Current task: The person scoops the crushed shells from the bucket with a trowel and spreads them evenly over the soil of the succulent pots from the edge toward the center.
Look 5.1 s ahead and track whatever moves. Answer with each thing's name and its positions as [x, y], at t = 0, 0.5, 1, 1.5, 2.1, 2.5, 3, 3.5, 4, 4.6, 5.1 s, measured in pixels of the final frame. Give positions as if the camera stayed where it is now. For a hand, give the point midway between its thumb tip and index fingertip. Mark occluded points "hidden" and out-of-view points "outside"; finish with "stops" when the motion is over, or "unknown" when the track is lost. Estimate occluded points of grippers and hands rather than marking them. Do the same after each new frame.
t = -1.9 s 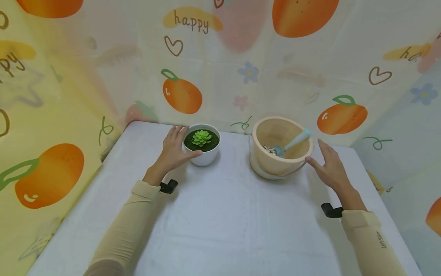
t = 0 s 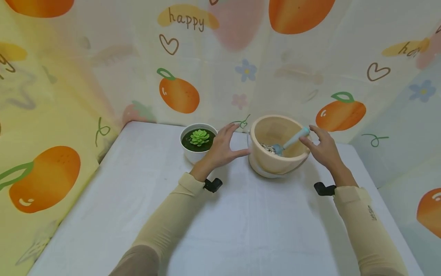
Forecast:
light blue trowel: [289, 142] [289, 142] [288, 141] [281, 138] [284, 134] [283, 136] [281, 134] [274, 134] stops
left hand: [240, 138] [250, 138] [254, 137] unknown
right hand: [300, 131] [298, 130] [294, 129] [279, 125] [280, 122] [277, 125] [275, 122] [269, 123] [271, 122] [269, 125] [270, 127]

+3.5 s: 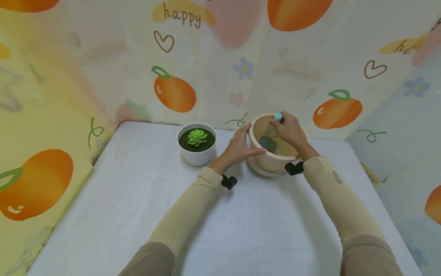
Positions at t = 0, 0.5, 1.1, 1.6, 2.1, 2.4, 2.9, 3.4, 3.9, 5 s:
light blue trowel: [272, 133] [272, 133] [271, 132] [270, 134] [276, 132] [272, 132] [274, 136] [276, 136] [277, 135] [282, 133]
right hand: [268, 122] [269, 121] [267, 124] [268, 126] [275, 121] [271, 122] [271, 127] [274, 126] [275, 125] [288, 119]

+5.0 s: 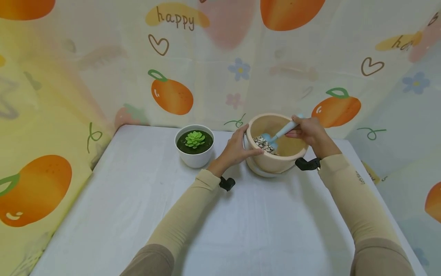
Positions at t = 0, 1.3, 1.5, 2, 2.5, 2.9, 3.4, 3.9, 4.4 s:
light blue trowel: [280, 133] [292, 128] [292, 128] [292, 127] [291, 128] [292, 127] [290, 127] [288, 125] [283, 124]
right hand: [286, 119] [308, 113] [308, 114] [309, 113] [309, 113] [310, 113] [309, 112] [308, 110] [302, 110]

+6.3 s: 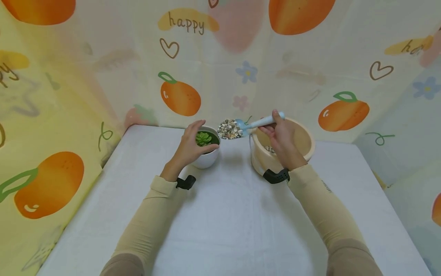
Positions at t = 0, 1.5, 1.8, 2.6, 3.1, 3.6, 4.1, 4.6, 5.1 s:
light blue trowel: [252, 125] [225, 126] [221, 128] [216, 129] [215, 129] [214, 129] [215, 129] [213, 129] [211, 130]
left hand: [208, 133] [188, 139] stops
right hand: [269, 112] [240, 112] [235, 114] [228, 115] [223, 115] [222, 115] [224, 115] [222, 115] [217, 117]

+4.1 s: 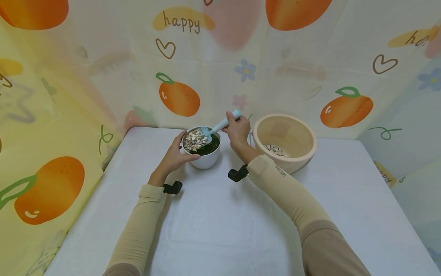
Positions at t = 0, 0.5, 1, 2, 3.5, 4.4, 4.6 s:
right hand: [223, 115] [221, 114] [216, 117] [216, 116] [216, 115] stops

